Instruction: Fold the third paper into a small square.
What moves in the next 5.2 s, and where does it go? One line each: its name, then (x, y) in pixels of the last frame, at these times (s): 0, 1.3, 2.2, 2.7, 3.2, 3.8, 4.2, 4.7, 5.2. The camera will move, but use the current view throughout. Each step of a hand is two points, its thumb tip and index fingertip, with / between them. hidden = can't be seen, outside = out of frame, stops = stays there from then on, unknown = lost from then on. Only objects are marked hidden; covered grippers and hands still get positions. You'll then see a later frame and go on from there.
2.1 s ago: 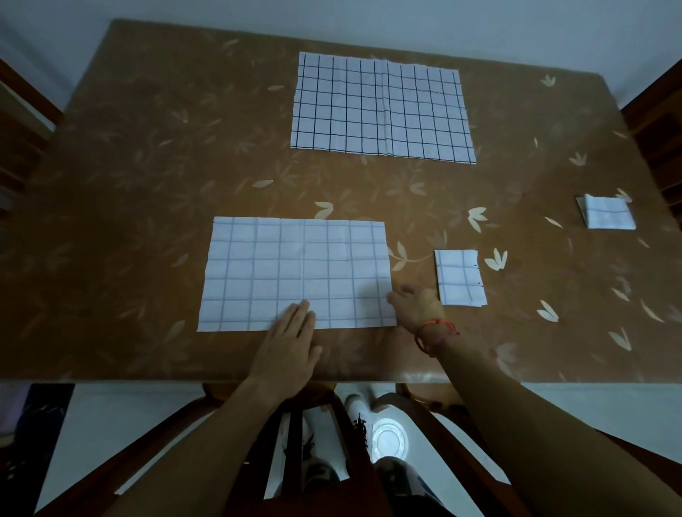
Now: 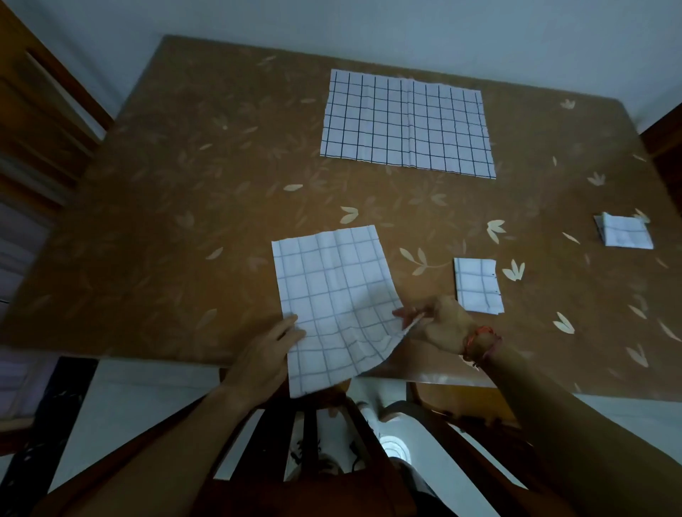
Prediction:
white cloth with faint grid: (339, 309) (333, 269) stops
left hand: (284, 353)/(300, 332) (283, 298)/(275, 285) (286, 296)/(277, 284) (316, 327)/(317, 302) (323, 333)/(320, 306) (318, 331)/(321, 301) (307, 335)/(294, 301) stops
right hand: (412, 332)/(405, 338) (380, 280)/(389, 282) (378, 288)/(390, 291) (379, 286)/(389, 289) (385, 273)/(396, 272) (315, 340)/(327, 305) (338, 341)/(358, 307) (368, 317)/(380, 291) (382, 266)/(387, 273)

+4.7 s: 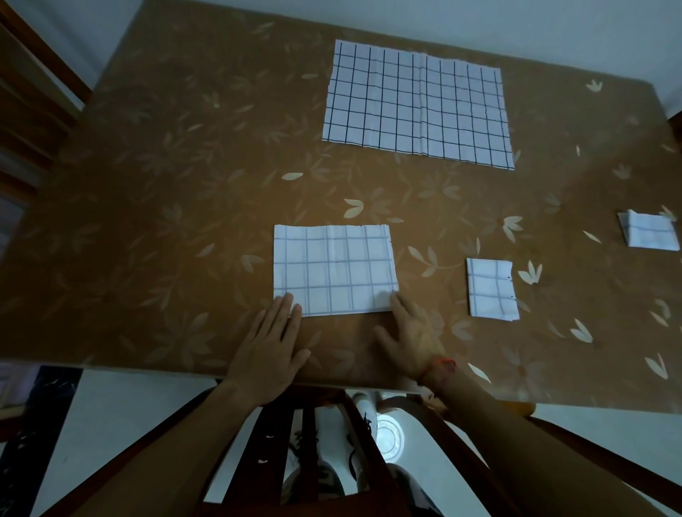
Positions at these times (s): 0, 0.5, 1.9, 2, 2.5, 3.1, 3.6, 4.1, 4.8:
white cloth with faint grid: (335, 269) (336, 268) (339, 291) (340, 292) (341, 297) (342, 303) (339, 296) (340, 296) (343, 292)
left hand: (308, 346)/(293, 307) (306, 343)/(294, 303) (346, 342)/(344, 296) (339, 339)/(344, 297) unknown
right hand: (374, 325)/(386, 295) (390, 269)/(395, 276) (362, 339)/(362, 319) (389, 357)/(392, 330) unknown

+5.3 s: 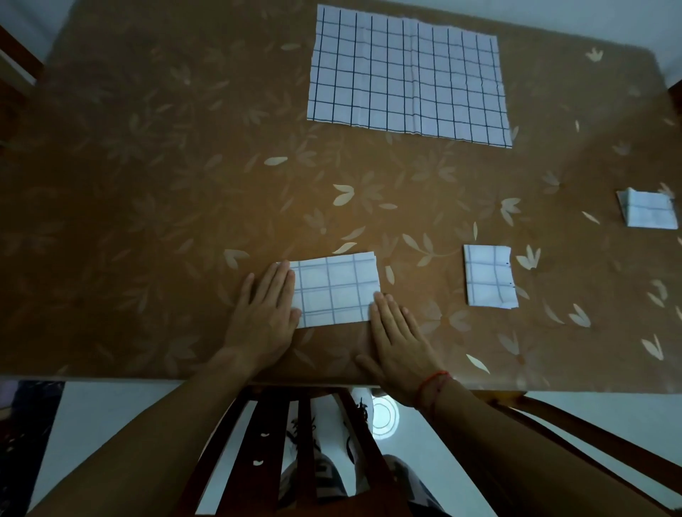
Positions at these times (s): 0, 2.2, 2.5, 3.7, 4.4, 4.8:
white cloth with faint grid: (334, 289) (341, 311) (334, 309) (328, 303) (328, 292) (329, 289)
left hand: (297, 306)/(287, 276) (313, 346)/(324, 323) (303, 351)/(311, 331) (308, 336)/(306, 325) (294, 304)/(289, 300) (306, 312)/(315, 285)
right hand: (360, 349)/(378, 307) (377, 354)/(384, 320) (376, 369)/(380, 344) (354, 328)/(351, 319) (352, 288)/(357, 292) (346, 280)/(356, 293)

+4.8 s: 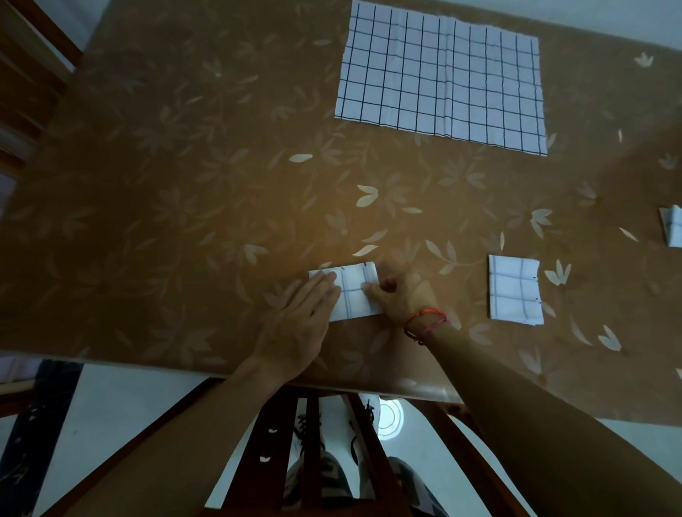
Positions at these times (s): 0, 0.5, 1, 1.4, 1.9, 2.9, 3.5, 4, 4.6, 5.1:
white cloth with faint grid: (346, 291) (348, 288) (356, 283) (348, 289) (343, 288) (320, 287) (213, 274) (186, 254) stops
left hand: (322, 313)/(332, 286) (324, 306)/(323, 277) (323, 313)/(321, 279) (324, 308)/(322, 276) (325, 311)/(320, 276) (299, 276)/(289, 254) (179, 270)/(177, 263) (152, 249)/(151, 247) (160, 249)/(160, 252) (155, 243)/(157, 245)
right hand: (365, 283)/(374, 297) (363, 279)/(376, 267) (317, 341)/(330, 293) (355, 328)/(371, 285) (350, 295)/(365, 260) (336, 269)/(338, 264) (245, 271)/(251, 279) (215, 251)/(223, 251) (212, 252)/(214, 253) (211, 253)/(212, 252)

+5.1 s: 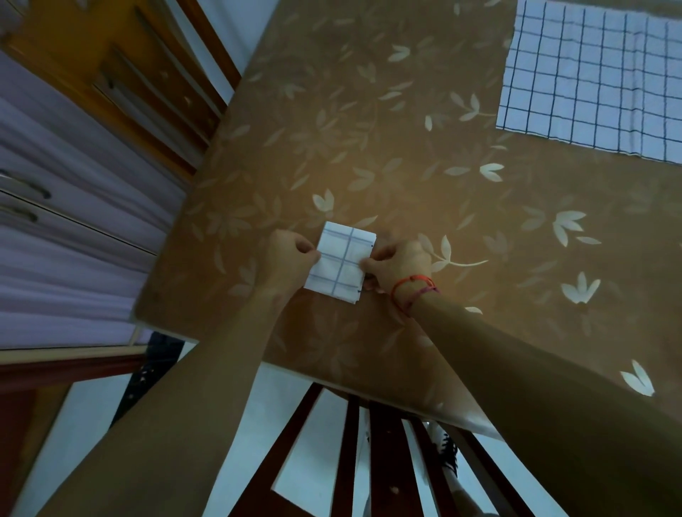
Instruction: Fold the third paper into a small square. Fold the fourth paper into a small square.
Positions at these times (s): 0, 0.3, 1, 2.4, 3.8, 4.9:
white cloth with faint grid: (341, 262) (340, 263) (338, 263) (340, 264) (338, 258) (322, 256)
left hand: (315, 251)/(315, 252) (312, 249)/(309, 249) (318, 263)/(315, 258) (319, 252)/(312, 255) (334, 252)/(322, 249) outside
right hand: (364, 265)/(368, 265) (365, 265)/(370, 267) (350, 274)/(354, 234) (371, 267)/(374, 279) (416, 267)/(416, 280) outside

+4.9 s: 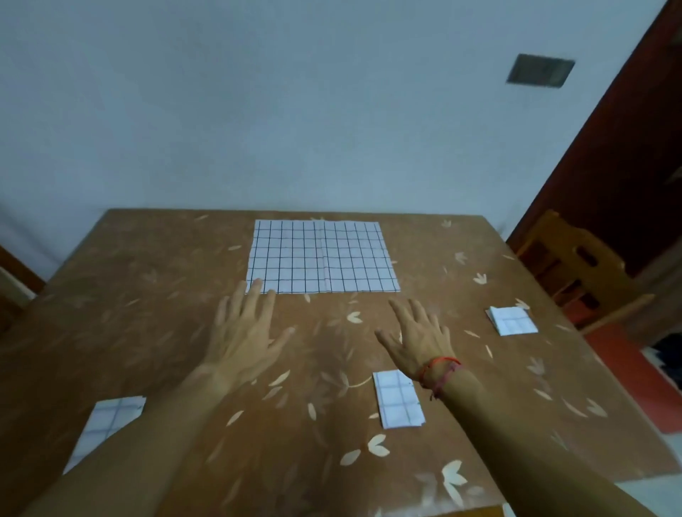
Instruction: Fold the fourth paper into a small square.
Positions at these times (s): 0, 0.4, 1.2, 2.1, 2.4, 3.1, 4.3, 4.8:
white cloth with black grid: (321, 256) (321, 256) (321, 259) (319, 263) (308, 265) (289, 296) (260, 377) (260, 418)
left hand: (292, 322)/(268, 295) (308, 311)/(284, 287) (309, 293)/(297, 278) (304, 295)/(287, 281) (321, 295)/(315, 312) (281, 341)/(280, 337) (142, 479)/(171, 458) (144, 513)/outside
right hand: (377, 326)/(389, 296) (375, 309)/(386, 285) (368, 292)/(376, 278) (376, 294)/(373, 294) (350, 311)/(351, 296) (333, 350)/(332, 326) (371, 447)/(359, 433) (360, 471)/(365, 468)

